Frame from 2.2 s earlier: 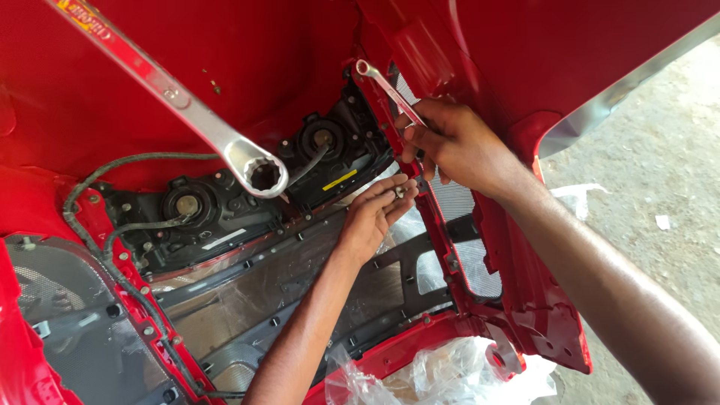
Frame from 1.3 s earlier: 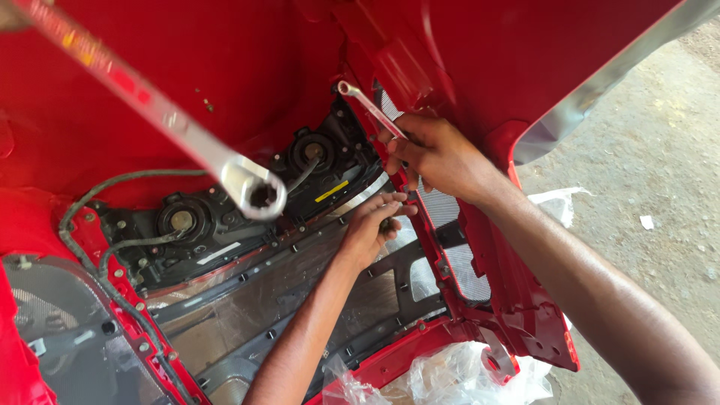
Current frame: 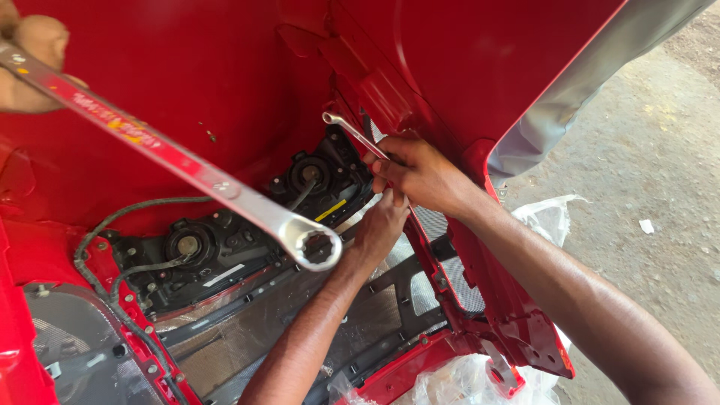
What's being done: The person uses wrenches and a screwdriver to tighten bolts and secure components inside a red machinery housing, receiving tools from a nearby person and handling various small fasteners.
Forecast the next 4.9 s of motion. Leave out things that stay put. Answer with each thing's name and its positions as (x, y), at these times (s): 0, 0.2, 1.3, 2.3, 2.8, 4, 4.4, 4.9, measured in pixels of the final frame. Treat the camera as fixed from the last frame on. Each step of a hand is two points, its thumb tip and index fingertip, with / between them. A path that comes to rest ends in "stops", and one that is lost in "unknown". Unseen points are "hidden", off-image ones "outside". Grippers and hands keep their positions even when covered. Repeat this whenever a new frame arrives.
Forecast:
small silver double-ended ring wrench with yellow label: (366, 143) (378, 133) (306, 120) (322, 119) (321, 115) (396, 263) (405, 250) (381, 252)
left hand: (411, 208)/(406, 195) (408, 211)/(414, 200) (398, 207)/(403, 202) (402, 205)/(400, 195) (401, 204)/(397, 194) (381, 186)/(377, 185) (396, 197)/(395, 201) (400, 201)/(395, 200)
right hand: (377, 165)/(368, 167) (377, 143)/(361, 154) (294, 125)/(284, 130) (308, 124)/(297, 129) (307, 120)/(296, 128) (397, 242)/(388, 237) (408, 235)/(397, 230) (383, 243)/(374, 239)

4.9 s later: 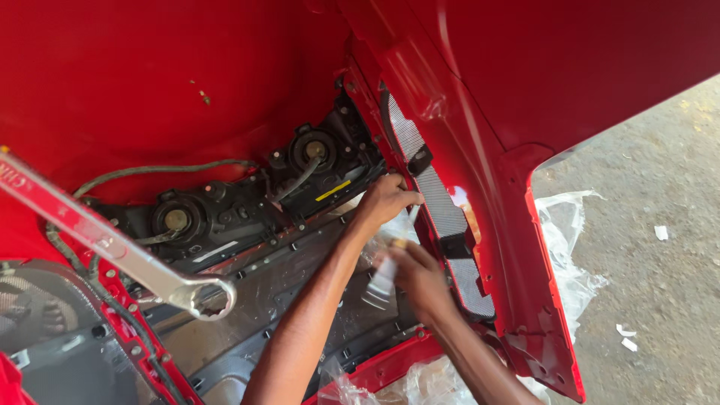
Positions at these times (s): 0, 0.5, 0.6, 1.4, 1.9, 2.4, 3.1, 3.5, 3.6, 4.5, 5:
small silver double-ended ring wrench with yellow label: (395, 252) (414, 250) (423, 249) (425, 246) (394, 244) (362, 213) (367, 222) (424, 249) (431, 248) (413, 248) (367, 233)
left hand: (420, 198)/(414, 196) (421, 198)/(408, 193) (421, 198)/(407, 193) (421, 194)/(409, 186) (421, 198)/(407, 189) (418, 199)/(409, 188) (420, 202)/(412, 191) (417, 195)/(403, 185) (416, 194)/(402, 184) (413, 194)/(398, 184) (414, 201)/(407, 186)
right hand: (397, 243)/(388, 236) (415, 254)/(403, 249) (423, 255)/(412, 252) (427, 267)/(419, 257) (387, 259)/(375, 251) (345, 222)/(332, 215) (347, 237)/(333, 230) (424, 269)/(408, 264) (434, 267)/(420, 261) (415, 266)/(403, 261) (350, 242)/(336, 236)

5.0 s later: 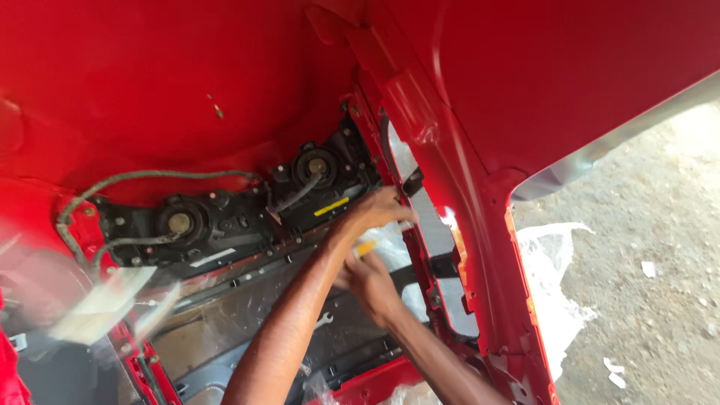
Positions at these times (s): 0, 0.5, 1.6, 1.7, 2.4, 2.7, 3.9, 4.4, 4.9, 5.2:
small silver double-ended ring wrench with yellow label: (367, 246) (415, 271) (362, 236) (374, 252) (372, 236) (363, 234) (407, 265) (377, 255) (420, 265) (417, 263)
right hand: (350, 254)/(336, 248) (414, 287)/(399, 289) (345, 243)/(328, 238) (358, 258)/(343, 259) (347, 243)/(338, 239) (343, 242)/(327, 238) (397, 285)/(386, 277) (362, 266)/(350, 264) (424, 282)/(411, 279) (420, 265)/(409, 258)

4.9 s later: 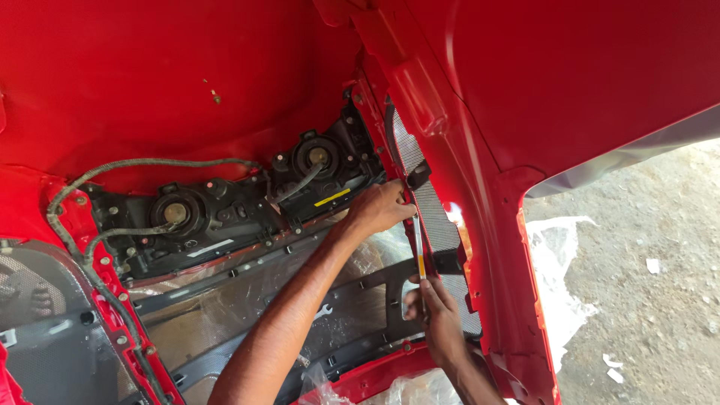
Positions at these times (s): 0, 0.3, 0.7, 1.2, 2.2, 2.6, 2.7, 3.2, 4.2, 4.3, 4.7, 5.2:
small silver double-ended ring wrench with yellow label: (421, 264) (418, 263) (401, 264) (370, 216) (412, 266) (344, 210) (354, 214) (417, 267) (384, 258) (400, 266) (409, 266) (398, 262)
left hand: (416, 209)/(406, 197) (415, 209)/(406, 199) (415, 210)/(406, 199) (396, 166)/(391, 168) (419, 215)/(406, 208) (408, 186)/(405, 191) (403, 178)/(400, 183) (417, 211)/(409, 212) (413, 203)/(410, 217) (412, 203)/(411, 215) (416, 206)/(411, 217) (422, 211)/(411, 216)
right hand: (425, 282)/(412, 279) (422, 265)/(410, 258) (406, 259)/(395, 253) (376, 215)/(371, 210) (414, 261)/(401, 258) (336, 211)/(329, 209) (341, 224)/(334, 225) (419, 264)/(404, 263) (411, 229)/(400, 227) (418, 233)/(406, 232) (416, 232)/(403, 230) (416, 229)/(404, 227)

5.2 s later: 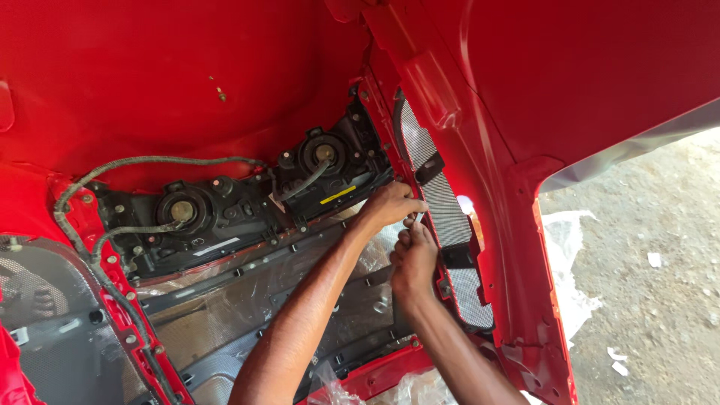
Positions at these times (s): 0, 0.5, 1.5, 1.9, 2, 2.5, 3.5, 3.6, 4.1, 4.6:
small silver double-ended ring wrench with yellow label: (402, 256) (406, 257) (377, 240) (370, 232) (371, 230) (368, 233) (377, 228) (379, 235) (386, 251) (388, 250)
left hand: (424, 205)/(414, 211) (424, 205)/(408, 212) (395, 186)/(379, 194) (335, 227)/(338, 231) (319, 230)/(327, 240) (339, 226)/(355, 234) (351, 226)/(370, 227) (355, 236)/(374, 233) (371, 264)/(391, 274) (368, 267)/(389, 281)
right hand: (419, 224)/(406, 222) (422, 224)/(409, 225) (386, 211)/(370, 213) (379, 210)/(365, 210) (379, 208)/(366, 208) (407, 221)/(387, 222) (424, 214)/(405, 218) (424, 213)/(404, 216) (416, 219)/(405, 220) (415, 217)/(403, 221)

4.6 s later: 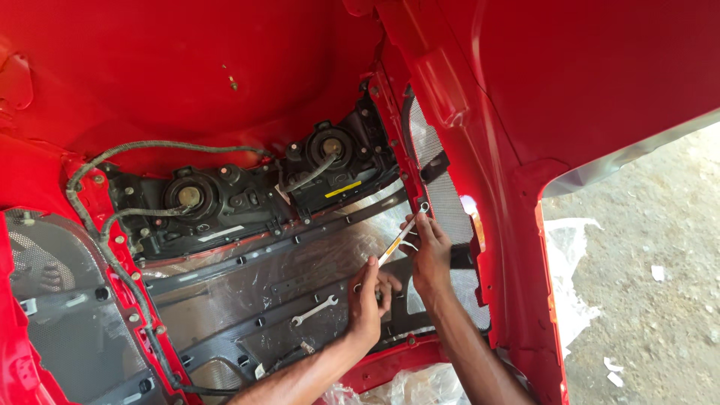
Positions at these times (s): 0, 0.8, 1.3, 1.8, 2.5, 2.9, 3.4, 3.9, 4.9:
small silver double-ended ring wrench with yellow label: (394, 246) (376, 186) (262, 203) (139, 198) (154, 218) (147, 215) (133, 198) (131, 206) (132, 206)
left hand: (372, 262)/(393, 277) (347, 157)/(352, 179) (224, 230)/(229, 215) (100, 230)/(104, 218) (95, 234)/(100, 217) (88, 229)/(105, 211) (86, 225)/(106, 209) (90, 231)/(105, 213) (85, 227)/(105, 211)
right hand: (422, 216)/(410, 219) (401, 194)/(392, 191) (263, 203)/(256, 198) (118, 221)/(103, 214) (160, 223)/(131, 216) (144, 225)/(119, 210) (139, 220)/(118, 206) (132, 217)/(109, 207) (144, 215)/(118, 204)

